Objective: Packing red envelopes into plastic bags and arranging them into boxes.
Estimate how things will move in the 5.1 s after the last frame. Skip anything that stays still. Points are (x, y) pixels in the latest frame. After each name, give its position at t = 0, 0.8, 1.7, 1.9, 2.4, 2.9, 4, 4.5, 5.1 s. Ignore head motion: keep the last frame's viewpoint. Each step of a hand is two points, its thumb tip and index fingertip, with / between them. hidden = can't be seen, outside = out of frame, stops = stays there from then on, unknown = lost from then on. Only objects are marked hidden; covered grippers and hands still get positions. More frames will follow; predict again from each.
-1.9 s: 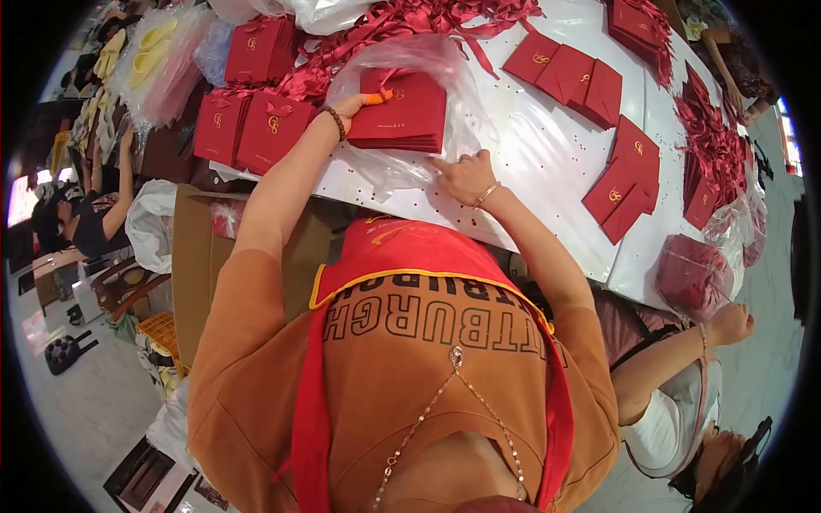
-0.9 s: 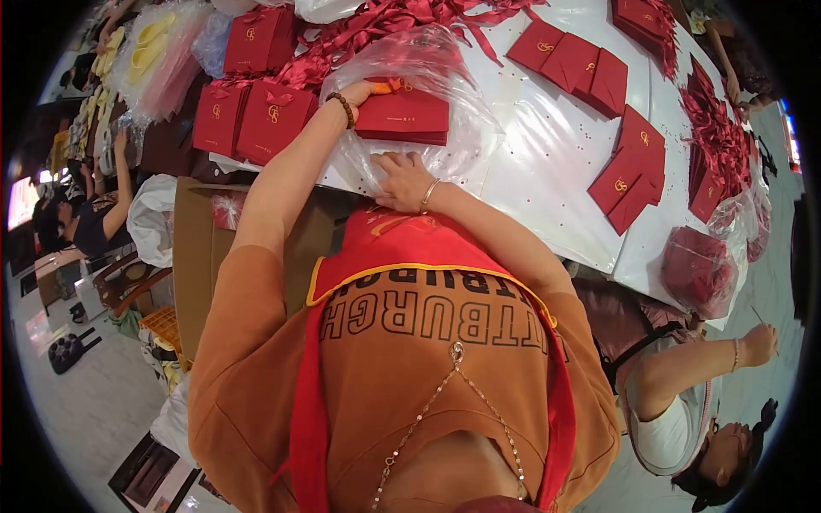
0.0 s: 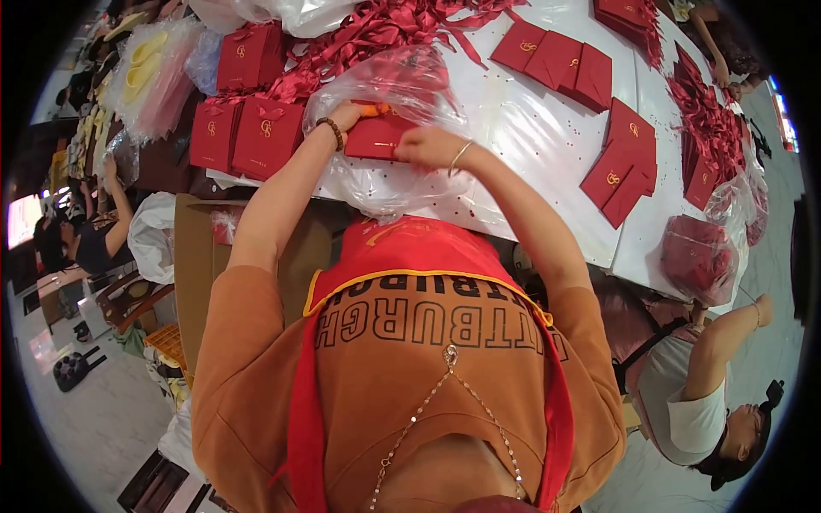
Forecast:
clear plastic bag: (391, 128) (386, 118) (393, 116) (393, 116) (394, 117) (398, 126) (400, 110) stops
stack of red ribboned envelopes: (389, 128) (397, 127) (393, 127) (399, 121) (397, 118) (405, 111) (390, 121) stops
left hand: (380, 107)/(385, 106) (379, 113)/(366, 101) (382, 116)/(371, 111) (384, 123)/(380, 96) (405, 145)/(410, 85) (403, 150)/(413, 93) (370, 143)/(373, 90) (364, 153)/(373, 104) (359, 141)/(361, 115)
right hand: (395, 157)/(395, 154) (397, 76)/(394, 71) (392, 124)/(394, 91) (392, 123)/(390, 92) (439, 110)/(431, 104) (431, 61)/(429, 63) (395, 153)/(405, 95) (392, 142)/(399, 95) (627, 24)/(615, 40)

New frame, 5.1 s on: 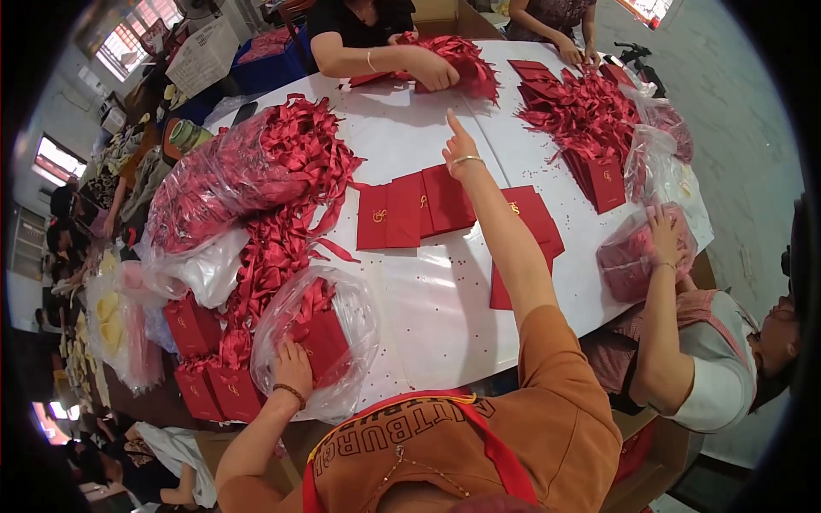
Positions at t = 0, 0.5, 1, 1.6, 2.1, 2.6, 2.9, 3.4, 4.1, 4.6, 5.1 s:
stack of red ribboned envelopes: (443, 71) (427, 103) (417, 119) (433, 110) (392, 327) (422, 331) (435, 334) (438, 333) (437, 357) (443, 343) (349, 355)
left hand: (305, 365)/(295, 343) (307, 365)/(296, 338) (309, 366)/(302, 346) (308, 360)/(296, 334) (292, 329)/(318, 317) (405, 324)/(392, 287) (419, 329)/(386, 277) (427, 345)/(413, 302) (429, 349)/(425, 330) (424, 344)/(396, 300) (337, 359)/(333, 335)
right hand: (450, 113)/(456, 128) (419, 125)/(451, 99) (428, 127)/(437, 92) (456, 107)/(452, 72) (464, 311)/(443, 319) (468, 342)/(455, 348) (449, 362)/(477, 314) (455, 354)/(467, 289) (458, 371)/(449, 325) (468, 345)/(463, 299) (377, 361)/(384, 309)

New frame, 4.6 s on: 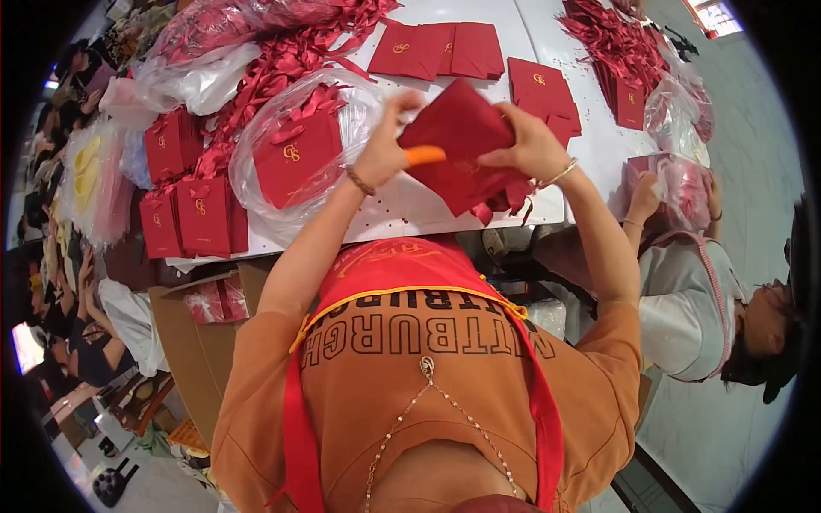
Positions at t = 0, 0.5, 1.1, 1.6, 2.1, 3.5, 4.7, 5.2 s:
clear plastic bag: (303, 154) (303, 154) (308, 157) (322, 164) (335, 148) (299, 171) (320, 173) (320, 173)
stack of red ribboned envelopes: (462, 144) (363, 115) (172, 256) (229, 190) (285, 160) (291, 156) stops
left hand: (437, 150)/(414, 100) (343, 122)/(343, 105) (135, 260)/(126, 227) (196, 181)/(207, 159) (254, 158)/(269, 153) (282, 142)/(290, 148) (287, 151)/(275, 143) (288, 148)/(269, 125)
right hand: (485, 160)/(486, 115) (392, 127)/(408, 89) (299, 155)/(296, 152) (263, 123)/(245, 123) (334, 85)/(331, 94) (301, 270)/(282, 261) (289, 171)/(282, 151) (290, 197)/(286, 149)

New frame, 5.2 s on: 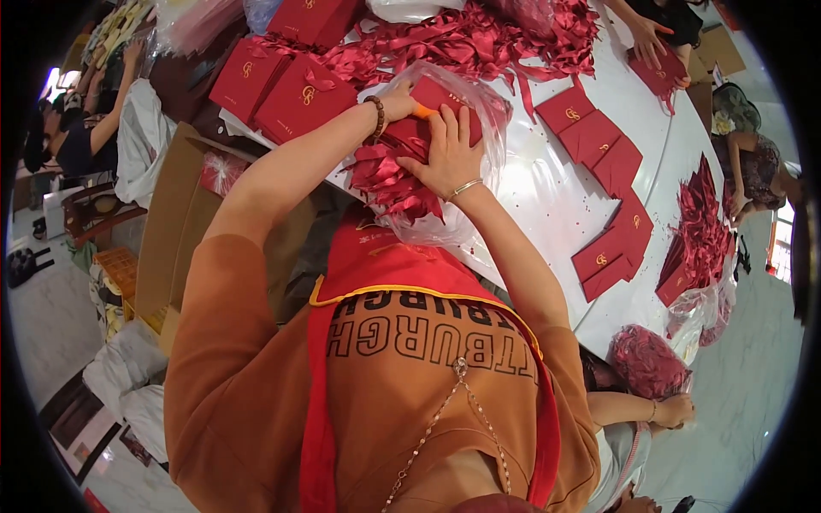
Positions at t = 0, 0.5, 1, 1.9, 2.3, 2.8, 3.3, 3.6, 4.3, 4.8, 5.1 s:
clear plastic bag: (436, 151) (413, 150) (421, 153) (472, 117) (450, 124) stops
stack of red ribboned envelopes: (430, 126) (429, 129) (438, 128) (459, 134) (455, 125) (444, 130) (458, 129) stops
left hand: (429, 110)/(425, 73) (376, 180)/(347, 169) (446, 115)/(457, 107) (450, 136)/(463, 121) (432, 148)/(453, 113) (421, 151)/(450, 104) (432, 132)/(455, 109) (458, 136)/(482, 114) (530, 43)/(557, 38) (517, 4)/(529, 5) outside
right hand: (404, 157)/(434, 114) (408, 161)/(417, 118) (407, 164)/(423, 123) (532, 85)/(534, 51) (444, 149)/(447, 109) (427, 177)/(442, 126) (512, 118)/(508, 82) (653, 100)/(660, 88) (668, 109)/(698, 120) (643, 85)/(659, 76) (627, 56)/(623, 33)

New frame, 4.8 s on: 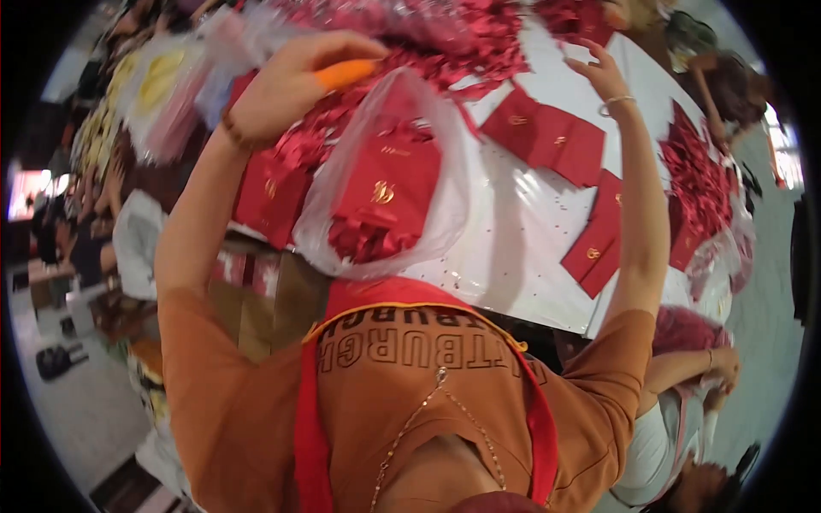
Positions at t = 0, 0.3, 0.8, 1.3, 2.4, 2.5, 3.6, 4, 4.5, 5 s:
stack of red ribboned envelopes: (272, 195) (272, 195) (272, 195) (272, 209) (286, 214) (284, 214) (266, 221) (265, 228) (254, 227) (238, 244)
left hand: (360, 74)/(377, 64) (267, 109)/(282, 94) (262, 204)/(240, 184) (280, 201)/(251, 183) (290, 208)/(263, 193) (288, 207)/(264, 193) (270, 209)/(245, 184) (290, 228)/(273, 198) (276, 233)/(255, 195) (207, 254)/(217, 222)
right hand: (558, 59)/(573, 38) (505, 48)/(495, 24) (374, 95)/(355, 73) (301, 244)/(281, 228) (326, 269)/(306, 253) (317, 285)/(296, 263) (293, 284)/(312, 236) (298, 219)/(257, 157) (294, 226)/(265, 182) (292, 227)/(274, 180)

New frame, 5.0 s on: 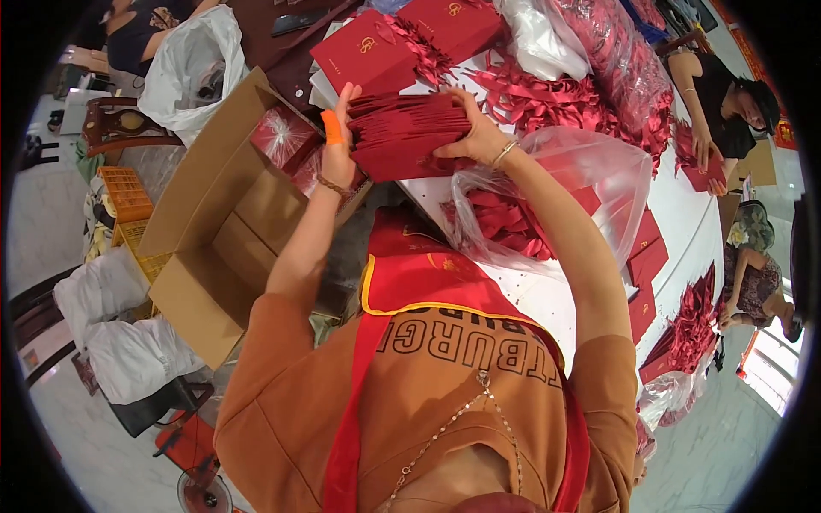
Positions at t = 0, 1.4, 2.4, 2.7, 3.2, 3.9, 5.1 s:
clear plastic bag: (552, 201) (552, 201) (552, 201) (552, 201) (535, 234) (517, 222) (490, 206)
stack of red ribboned envelopes: (408, 135) (426, 136) (382, 116) (389, 141) (514, 105) (551, 193) (551, 210)
left hand: (327, 111)/(354, 85) (407, 146)/(429, 96) (340, 113)/(387, 46) (322, 125)/(387, 36) (495, 15)/outside (552, 168)/(573, 154) (555, 202)/(573, 177)
right hand: (436, 155)/(444, 97) (465, 151)/(463, 128) (441, 188)/(471, 42) (465, 214)/(474, 92) (612, 247)/(634, 230) (594, 248)/(611, 222) (621, 226)/(627, 200)

